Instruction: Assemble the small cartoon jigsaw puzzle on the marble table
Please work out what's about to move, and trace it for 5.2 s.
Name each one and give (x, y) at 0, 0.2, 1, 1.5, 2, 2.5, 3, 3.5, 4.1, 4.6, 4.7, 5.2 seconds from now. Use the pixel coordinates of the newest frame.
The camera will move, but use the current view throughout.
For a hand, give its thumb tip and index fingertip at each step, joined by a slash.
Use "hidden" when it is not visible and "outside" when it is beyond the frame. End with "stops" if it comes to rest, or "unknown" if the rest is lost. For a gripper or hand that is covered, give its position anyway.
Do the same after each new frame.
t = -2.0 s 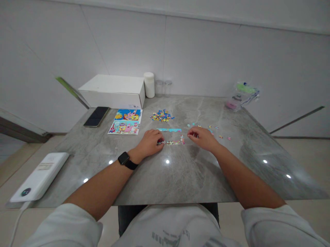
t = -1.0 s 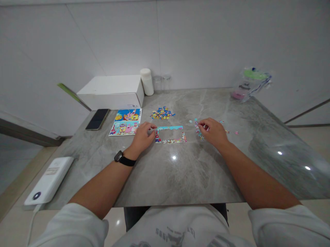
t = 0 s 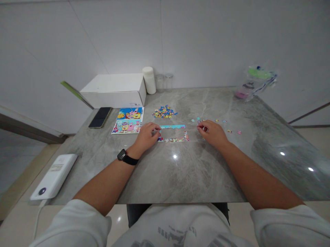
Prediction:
small red and blue puzzle piece: hidden hidden hidden (195, 127) (164, 138) stops
left hand: (158, 132)/(160, 131) (159, 132)/(160, 132) (159, 133)/(161, 132) (155, 132)/(159, 129) (156, 135)/(159, 128) (159, 137)/(160, 129) stops
right hand: (199, 129)/(198, 130) (199, 129)/(198, 130) (199, 129)/(198, 130) (194, 131)/(191, 128) (168, 143)/(166, 138) (167, 141)/(164, 139) (166, 141)/(165, 140) (165, 142)/(165, 142) (165, 142)/(165, 142) (166, 142)/(165, 142) (166, 142)/(165, 142) (167, 141)/(165, 139)

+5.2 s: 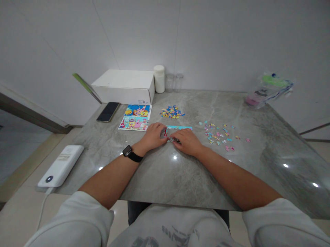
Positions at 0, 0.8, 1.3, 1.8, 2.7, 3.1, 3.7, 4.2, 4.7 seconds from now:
small pink and white puzzle piece: hidden hidden hidden hidden (218, 126) (209, 129) (190, 134) (192, 136) (190, 138)
left hand: (167, 138)/(167, 130) (170, 140)/(172, 136) (171, 141)/(172, 139) (172, 141)/(172, 139) (171, 142)/(171, 139) (172, 142)/(172, 141) (189, 137)/(188, 137) (188, 149)/(191, 146) (188, 149)/(190, 147)
right hand: (173, 142)/(171, 139) (204, 133)/(201, 132) (205, 136)/(201, 136) (210, 134)/(205, 133) (222, 128)/(218, 128) (212, 132)/(208, 131) (191, 137)/(190, 137) (194, 139)/(193, 140) (192, 141)/(190, 141)

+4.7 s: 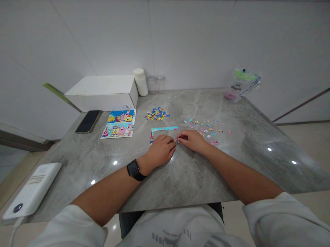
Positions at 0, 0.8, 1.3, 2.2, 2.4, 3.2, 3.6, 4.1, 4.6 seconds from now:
left hand: (175, 149)/(177, 146) (175, 150)/(177, 144) (175, 150)/(177, 145) (176, 151)/(176, 146) (176, 151)/(176, 146) (175, 149)/(177, 146) (181, 157)/(184, 157) stops
right hand: (179, 140)/(177, 141) (178, 140)/(177, 140) (182, 137)/(180, 136) (182, 142)/(179, 143) (182, 142)/(180, 143) (181, 143)/(179, 143) (183, 133)/(181, 135) (217, 113)/(214, 110) (215, 124)/(212, 123)

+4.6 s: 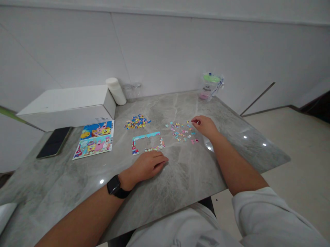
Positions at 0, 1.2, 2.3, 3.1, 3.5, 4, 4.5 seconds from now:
right hand: (193, 123)/(191, 123) (203, 122)/(198, 120) (189, 129)/(181, 127) (184, 132)/(175, 131) (184, 133)/(175, 132) (182, 134)/(181, 132) (183, 135)/(181, 135)

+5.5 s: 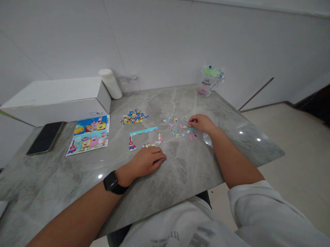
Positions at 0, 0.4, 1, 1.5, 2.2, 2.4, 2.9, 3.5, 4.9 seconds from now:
small multicolored puzzle edge piece: hidden (187, 125) (182, 131) (168, 125) (139, 137) (141, 138) (136, 140) (129, 140) (138, 148)
left hand: (162, 160)/(166, 161) (163, 160)/(166, 161) (163, 159)/(166, 160) (149, 139)/(152, 134) (137, 141)/(138, 142) (139, 142)/(139, 143) (136, 141)/(136, 144) (129, 143)/(131, 143) (133, 150)/(139, 150)
right hand: (190, 124)/(189, 125) (188, 126)/(186, 127) (186, 135)/(183, 135) (167, 129)/(169, 126) (139, 138)/(142, 136) (140, 139)/(143, 137) (145, 138)/(141, 134) (143, 145)/(139, 146) (145, 148)/(143, 148)

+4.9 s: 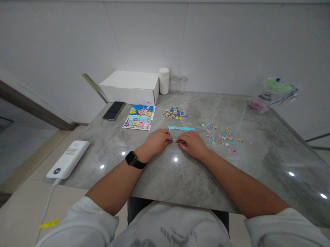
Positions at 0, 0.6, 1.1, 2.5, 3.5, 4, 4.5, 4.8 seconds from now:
left hand: (169, 141)/(174, 143) (169, 141)/(173, 143) (169, 140)/(173, 142) (169, 136)/(170, 129) (169, 134)/(171, 130) (164, 125)/(165, 123) stops
right hand: (179, 143)/(177, 142) (178, 142)/(177, 141) (177, 142)/(175, 142) (195, 143)/(193, 141) (196, 142)/(192, 142) (198, 144)/(192, 145) (198, 145)/(192, 147) (194, 147)/(189, 146)

